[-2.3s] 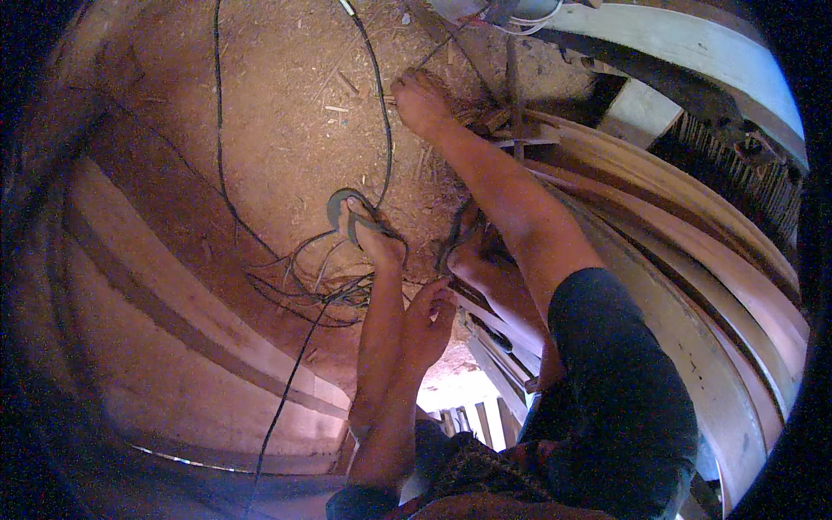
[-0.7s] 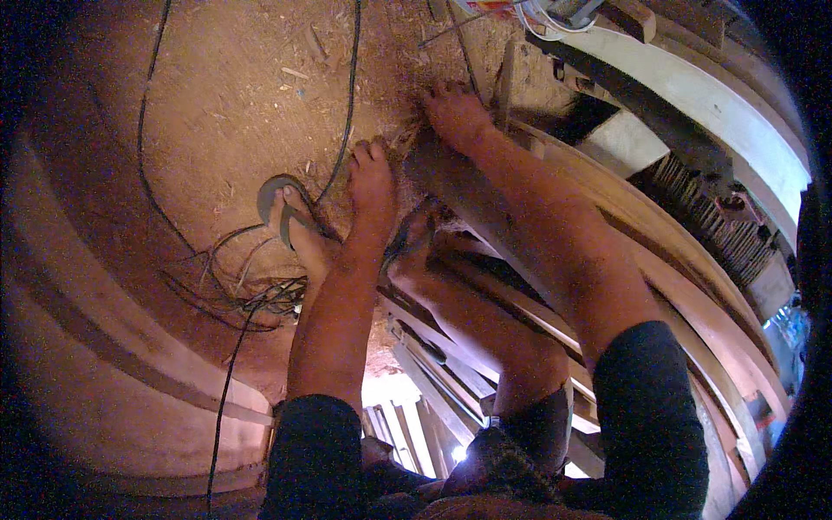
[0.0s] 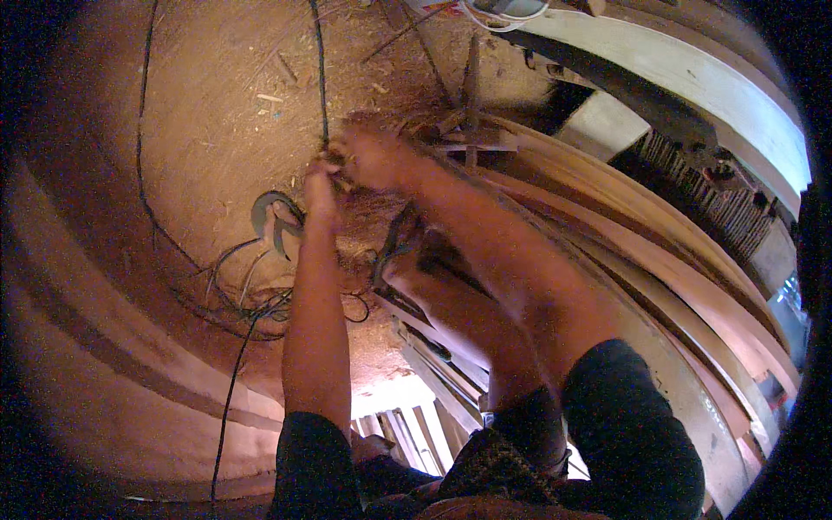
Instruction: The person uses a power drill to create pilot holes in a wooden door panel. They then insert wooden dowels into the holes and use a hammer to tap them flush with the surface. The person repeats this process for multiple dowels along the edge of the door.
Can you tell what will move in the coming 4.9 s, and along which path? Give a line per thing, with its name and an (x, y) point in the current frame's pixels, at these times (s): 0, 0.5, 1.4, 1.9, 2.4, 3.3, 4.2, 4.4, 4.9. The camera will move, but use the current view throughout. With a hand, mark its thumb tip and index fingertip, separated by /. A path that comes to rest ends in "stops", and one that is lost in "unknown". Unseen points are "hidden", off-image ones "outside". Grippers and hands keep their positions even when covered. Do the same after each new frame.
bunch of wooden dowels: (334, 161) (323, 185) (336, 160) (321, 161) (311, 177) (296, 192) (304, 263) (312, 290) (320, 313)
long gray-brown plank: (578, 266) (578, 266) (578, 266) (578, 266) (578, 266) (578, 266) (604, 314) (608, 305) (604, 296)
left hand: (331, 158)/(340, 158) (327, 163)/(334, 169) (348, 165)/(336, 162) (337, 158)/(325, 163) (326, 178)/(322, 180) (305, 180)/(307, 178) (323, 259)/(316, 249) (324, 282)/(318, 274) (327, 301)/(322, 294)
right hand: (350, 160)/(341, 136) (343, 204)/(335, 183) (413, 102)/(420, 97) (368, 148)/(368, 129) (348, 188)/(353, 167) (324, 179)/(320, 164) (441, 217)/(440, 172) (455, 226)/(446, 190) (449, 235)/(448, 213)

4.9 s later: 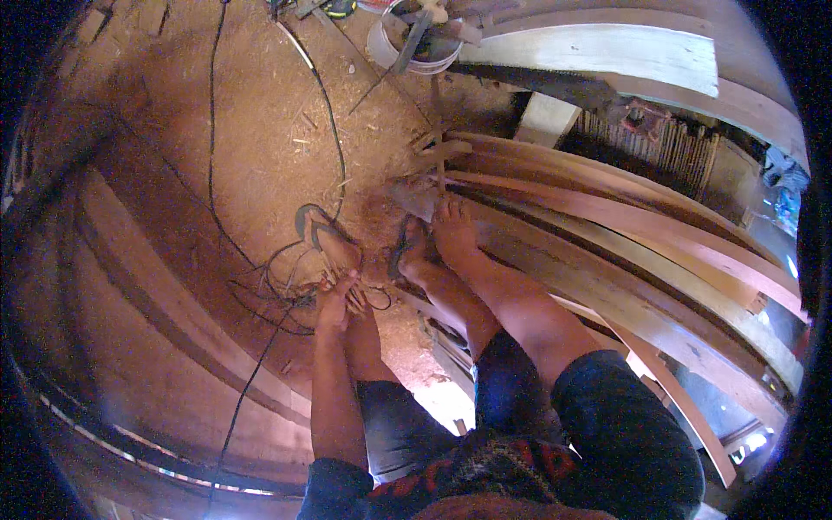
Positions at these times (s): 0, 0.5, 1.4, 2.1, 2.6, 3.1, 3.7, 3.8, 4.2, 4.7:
bunch of wooden dowels: (345, 289) (353, 307) (389, 322) (392, 309) (391, 316) (363, 435) (176, 504) (167, 492) (159, 491) (159, 491)
left hand: (349, 278)/(347, 276) (364, 299)/(352, 296) (410, 316)/(403, 310) (406, 303)/(395, 291) (407, 312)/(397, 295) (384, 418)/(375, 410) (159, 499)/(164, 482) (156, 496)/(165, 474) (189, 500)/(167, 500) (159, 453)/(111, 450)
right hand: (440, 227)/(439, 211) (423, 251)/(419, 229) (415, 176)/(417, 176) (405, 177)/(407, 172) (417, 283)/(422, 275) (498, 292)/(496, 284) (495, 221)/(490, 221) (456, 209)/(448, 206) (394, 311)/(390, 282) (426, 299)/(446, 286)

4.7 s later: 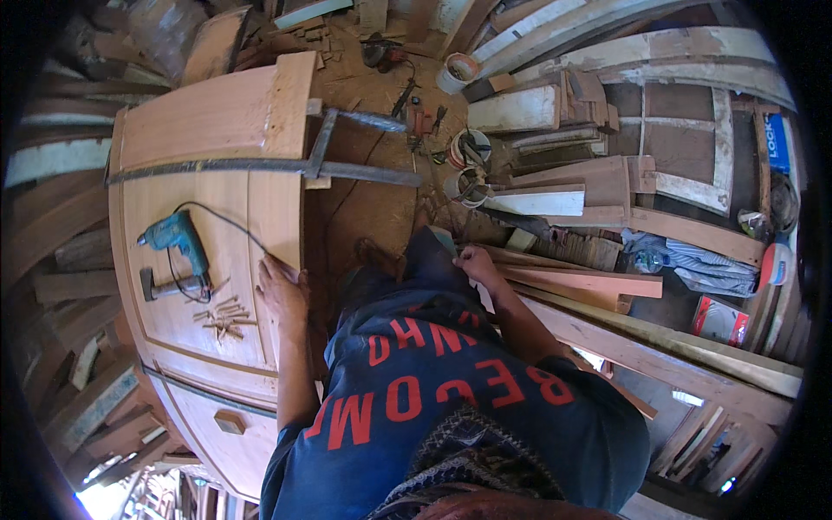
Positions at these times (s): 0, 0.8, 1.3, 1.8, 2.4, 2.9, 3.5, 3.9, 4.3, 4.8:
hammer with dark handle: (403, 97) (403, 97) (403, 97) (403, 97) (400, 96) (421, 74) outside (313, 51) (199, 188) (147, 257)
single wooden dowel: hidden hidden hidden hidden hidden hidden hidden hidden (233, 325) (247, 347)
left hand: (302, 274)/(263, 254) (288, 284)/(246, 264) (281, 284)/(255, 269) (289, 288)/(256, 271) (304, 289)/(256, 288) (300, 292)/(257, 290) (306, 259)/(267, 250) (251, 329)/(239, 338) (242, 325)/(231, 328) (251, 347)/(249, 340)
right hand: (455, 262)/(461, 262) (461, 219)/(460, 221) (467, 201)/(470, 207) (419, 164)/(420, 171) (382, 125)/(384, 128) (410, 87)/(411, 91) (413, 10)/(424, 17) (307, 94)/(319, 91) (236, 218)/(242, 211) (189, 258)/(191, 251)

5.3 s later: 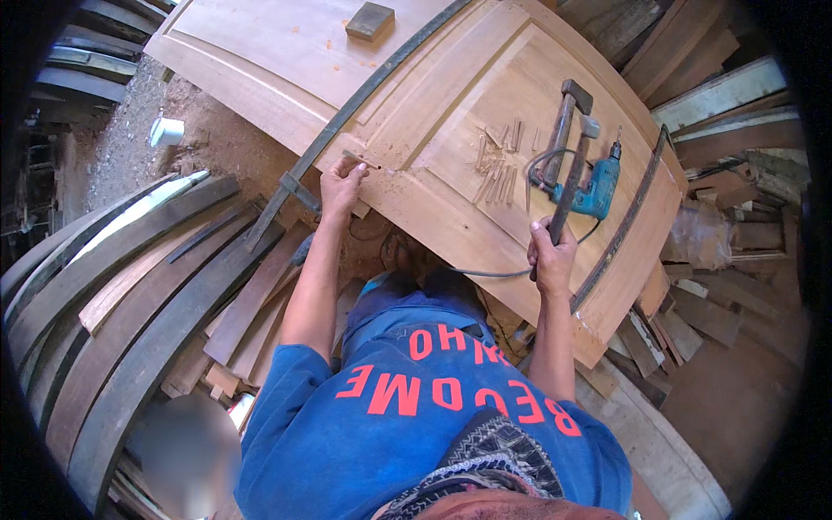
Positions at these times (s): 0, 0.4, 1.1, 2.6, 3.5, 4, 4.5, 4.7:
hammer with dark handle: (568, 192) (556, 195) (583, 229) (458, 195) (461, 218) (415, 189) (428, 207) (415, 189)
single wooden dowel: (360, 160) (454, 165) (431, 140) (372, 178) (372, 178) (372, 178) (372, 178) hidden
left hand: (364, 165)/(363, 160) (447, 171)/(440, 166) (421, 142)/(423, 138) (370, 206)/(367, 196) (397, 197)/(400, 192) stops
right hand: (535, 222)/(539, 231) (526, 237)/(533, 247) (549, 250)/(552, 257) (447, 234)/(453, 210) (439, 222)/(449, 216) (435, 207)/(445, 202) (429, 220)/(442, 212) (437, 223)/(447, 216)

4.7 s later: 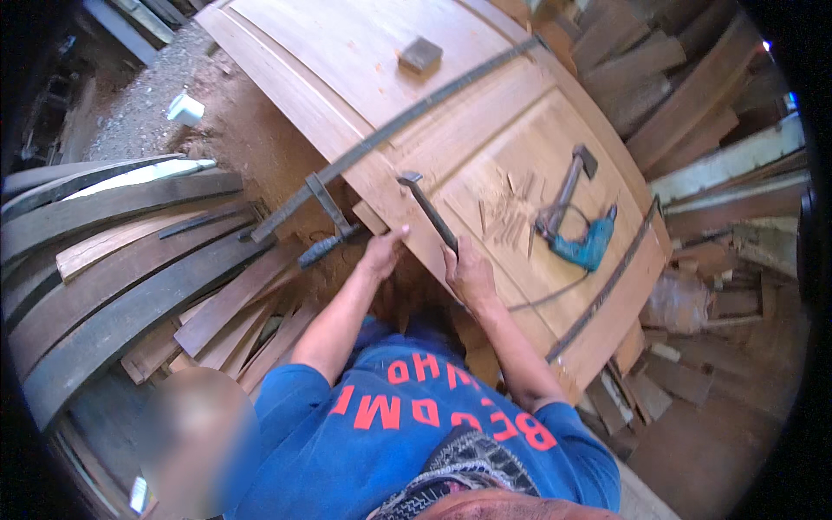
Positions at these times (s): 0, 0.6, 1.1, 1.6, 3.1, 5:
hammer with dark handle: (434, 217) (554, 252) (592, 256) (579, 207) (603, 76) (583, 70)
single wooden dowel: hidden hidden (539, 190) (545, 117) (546, 68) (546, 68)
left hand: (406, 231)/(407, 226) (457, 244)/(458, 236) (530, 181)/(542, 184) (544, 120)/(546, 120) (530, 83)/(531, 62) (519, 106)/(512, 82)
right hand: (445, 254)/(455, 250) (546, 275)/(546, 283) (579, 275)/(572, 285) (571, 219)/(566, 231) (584, 84)/(589, 89) (568, 86)/(569, 94)

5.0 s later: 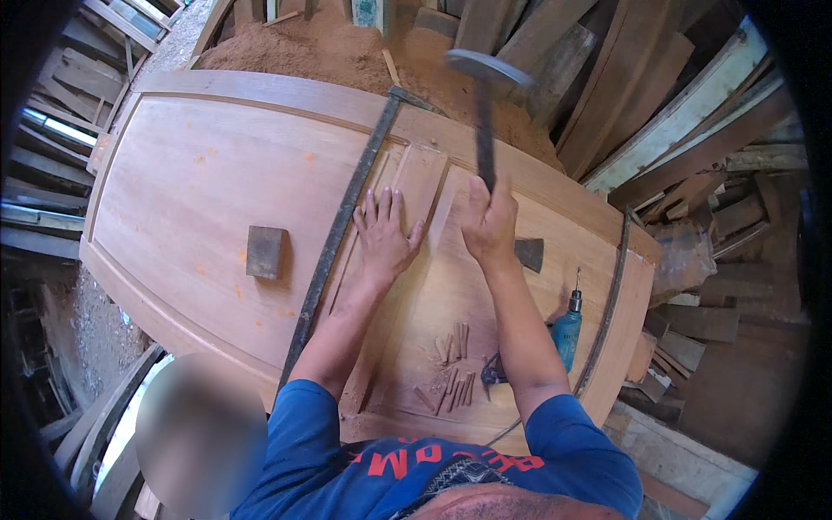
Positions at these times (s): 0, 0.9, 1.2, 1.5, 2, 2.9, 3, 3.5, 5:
hammer with dark handle: (485, 136) (454, 158) (462, 164) (460, 153) (516, 151) (484, 155) (476, 167) (456, 141) (426, 378)
right hand: (471, 185)/(477, 186) (464, 188)/(476, 188) (466, 190)/(478, 195) (461, 170)/(473, 173) (482, 180)/(491, 185) (469, 190)/(479, 191) (475, 190)/(484, 192) (453, 180)/(463, 181) unknown

